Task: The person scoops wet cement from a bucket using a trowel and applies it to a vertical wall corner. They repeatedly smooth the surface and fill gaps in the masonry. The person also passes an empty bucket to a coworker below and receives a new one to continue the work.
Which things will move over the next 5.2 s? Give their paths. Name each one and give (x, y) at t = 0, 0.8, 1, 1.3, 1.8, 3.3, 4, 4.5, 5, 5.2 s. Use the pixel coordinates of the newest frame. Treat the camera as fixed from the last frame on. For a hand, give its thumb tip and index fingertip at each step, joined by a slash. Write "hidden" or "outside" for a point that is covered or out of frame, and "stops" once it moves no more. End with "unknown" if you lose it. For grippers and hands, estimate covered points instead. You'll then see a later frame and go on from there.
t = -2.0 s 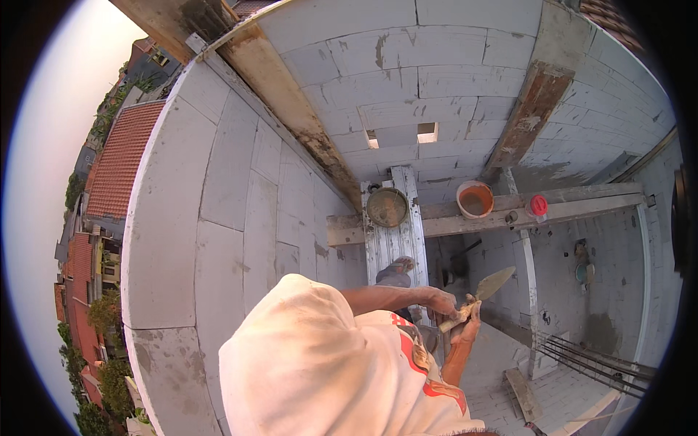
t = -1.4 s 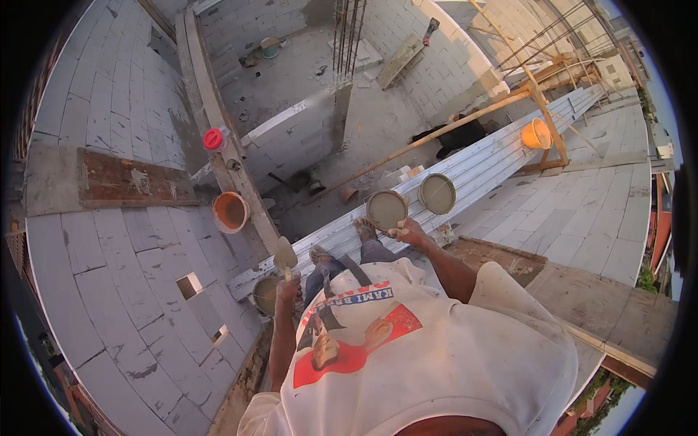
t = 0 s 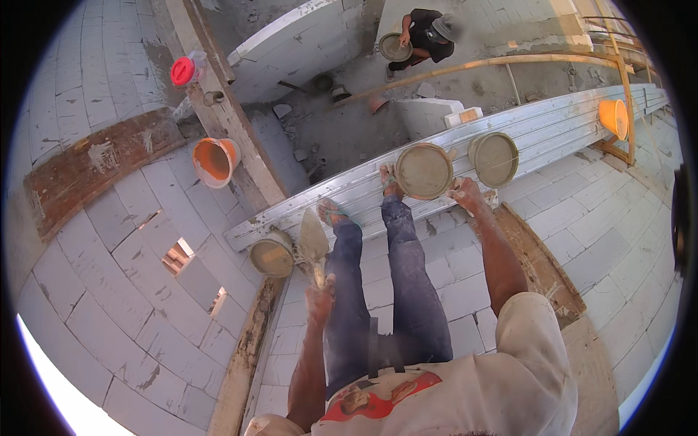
pointed trowel with wooden handle: (314, 245) (334, 219) (331, 222) (311, 234) (304, 256) (323, 259) (313, 242) stops
cement-coated bucket with pale rim: (395, 47) (395, 47) (349, 113) (331, 126) (246, 203) stops
left hand: (333, 276)/(331, 282) (353, 242)/(355, 247) (348, 242)/(353, 248) (332, 249)/(338, 252) (327, 260)/(332, 264) (343, 284)/(352, 293) (333, 267)/(335, 280) (334, 266)/(338, 281) (336, 267)/(334, 275) (336, 267)/(335, 274)
right hand: (446, 194)/(450, 189) (366, 112)/(376, 106) (362, 108)/(367, 103) (342, 119)/(347, 122) (260, 202)/(274, 196) (408, 267)/(416, 246) (395, 265)/(407, 254) stops

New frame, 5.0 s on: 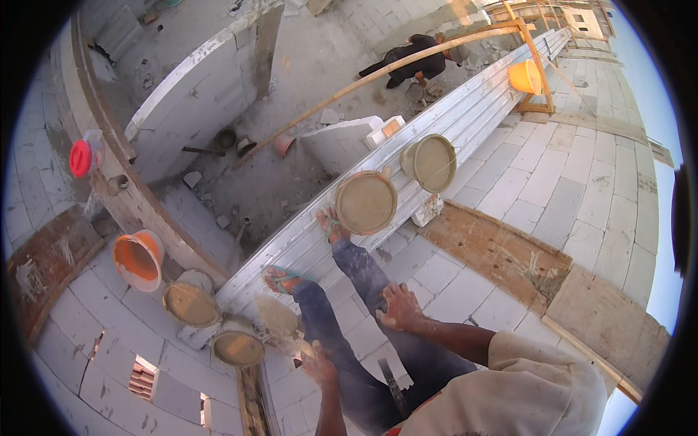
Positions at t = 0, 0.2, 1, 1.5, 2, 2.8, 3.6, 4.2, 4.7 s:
pointed trowel with wooden handle: (284, 325) (284, 323) (287, 321) (290, 318) (294, 318) (302, 336) (294, 339) (297, 349) (288, 324)
dark cement-coated bucket: hidden hidden (297, 66) (297, 66) (297, 66) (297, 66) (257, 205) (306, 271) (293, 320)
left hand: (317, 342)/(317, 348) (317, 342)/(317, 348) (321, 341)/(325, 349) (326, 341)/(332, 349) (330, 341)/(337, 350) (335, 354)/(344, 357) (330, 350)/(342, 352) (331, 353)/(341, 349) (344, 337)/(332, 331)
right hand: (380, 313)/(386, 295) (381, 312)/(386, 295) (384, 311)/(391, 292) (388, 308)/(394, 291) (385, 294)/(391, 283) (271, 168)/(280, 164) (275, 215)/(275, 204) (325, 271)/(326, 268) (317, 345)/(325, 332)

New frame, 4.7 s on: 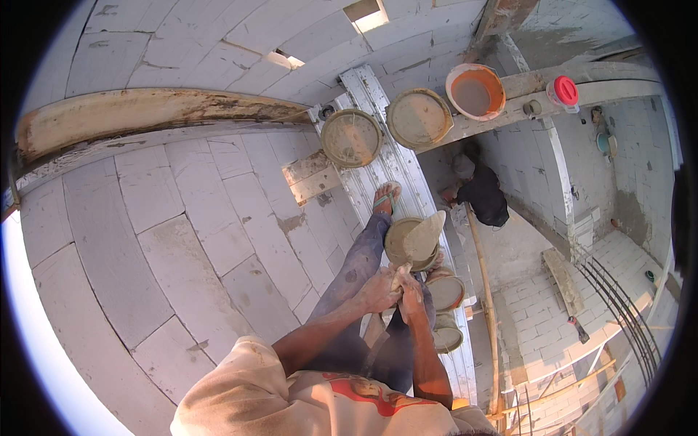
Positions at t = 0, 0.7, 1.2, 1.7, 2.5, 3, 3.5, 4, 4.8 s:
pointed trowel with wooden handle: (419, 244) (490, 221) (484, 184) (482, 179) (349, 107) (350, 95) (279, 103) (183, 138) (247, 173)
cement-coated bucket with wire handle: (351, 138) (351, 138) (351, 138) (351, 138) (351, 140) (371, 145) (324, 182) (269, 196) (267, 197)
left hand: (400, 288)/(399, 276) (310, 204)/(308, 203) (318, 242)/(317, 242) (293, 213)/(295, 213) (373, 182)/(346, 182) (364, 170)/(355, 173) (320, 224)/(319, 211) (288, 248)/(279, 234) (280, 245)/(278, 234)
right hand: (404, 269)/(397, 268) (480, 253)/(486, 258) (487, 217)/(497, 219) (479, 236)/(488, 234) (366, 130)/(367, 113) (359, 118)/(372, 108) (286, 121)/(309, 111) (194, 150)/(215, 131) (256, 177)/(262, 154)

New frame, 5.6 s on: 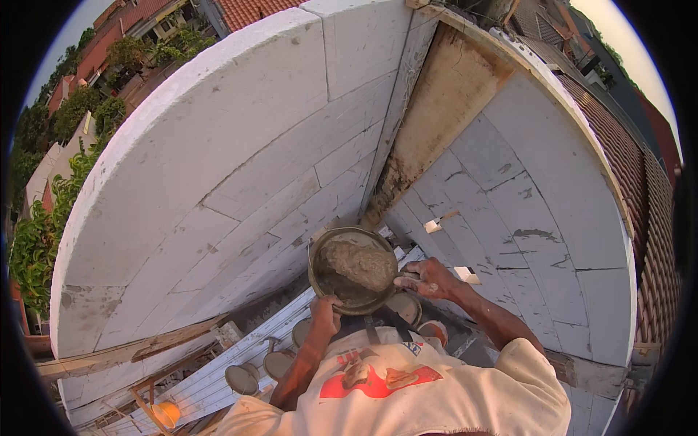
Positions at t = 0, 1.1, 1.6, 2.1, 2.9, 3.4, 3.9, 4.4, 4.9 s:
pointed trowel with wooden handle: (376, 268) hidden (397, 229) (391, 246) (362, 271) (436, 201) (417, 211) (404, 217) (383, 263)
left hand: (337, 299)/(334, 293) (346, 294)/(342, 286) (346, 296)/(344, 286) (347, 296)/(347, 285) (338, 293)/(335, 284) (335, 289)/(330, 284) (338, 288)/(332, 284) (342, 293)/(338, 284) (349, 297)/(346, 284)
right hand: (398, 282)/(406, 276) (581, 17)/(586, 14) (420, 242)/(417, 235) (414, 259)/(415, 252) (378, 283)/(383, 274) (485, 216)/(491, 218) outside (441, 234)/(441, 225) (394, 278)/(399, 271)

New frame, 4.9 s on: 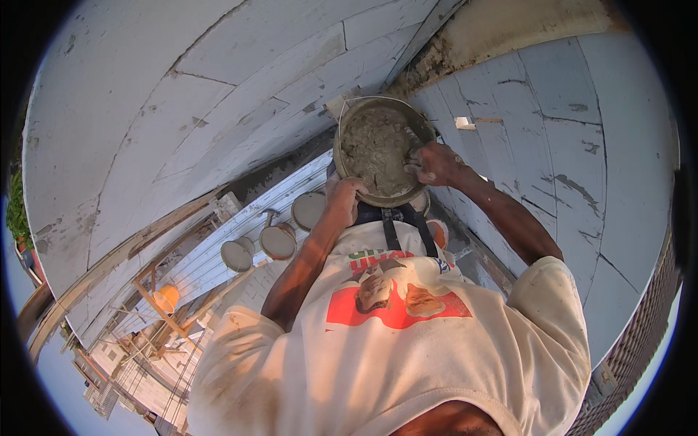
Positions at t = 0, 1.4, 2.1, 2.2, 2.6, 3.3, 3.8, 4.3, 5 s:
pointed trowel with wooden handle: (408, 150) hidden (438, 126) (424, 138) (401, 165) (421, 146) hidden hidden (411, 152)
cement-coated bucket with wire handle: (384, 152) (372, 142) (384, 142) (384, 146) (385, 150) (381, 142) (387, 141) (376, 142) (383, 146)
left hand: (361, 185)/(360, 168) (358, 170)/(350, 165) (359, 176)/(357, 165) (359, 177)/(357, 166) (361, 183)/(359, 170) (354, 174)/(348, 165) (361, 169)/(353, 163) (353, 175)/(346, 167) (365, 177)/(365, 165)

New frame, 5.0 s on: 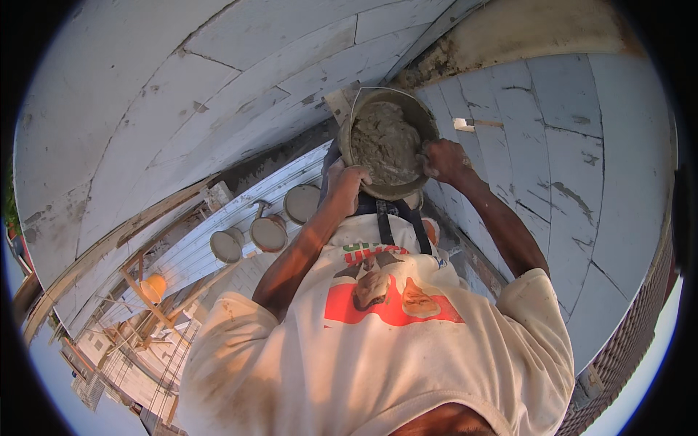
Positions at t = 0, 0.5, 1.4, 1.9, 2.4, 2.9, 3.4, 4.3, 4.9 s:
pointed trowel with wooden handle: (414, 153) (390, 157) hidden hidden (427, 139) (395, 163) (399, 161) (426, 142) (445, 128)
left hand: (368, 175)/(368, 162) (361, 172)/(360, 160) (352, 167)/(345, 158) (359, 169)/(354, 157) (358, 175)/(357, 159) (354, 174)/(355, 157) (350, 171)/(349, 160) (354, 172)/(353, 162) (367, 153)/(366, 143)
right hand: (426, 162)/(431, 157) (403, 174)/(415, 171) unknown

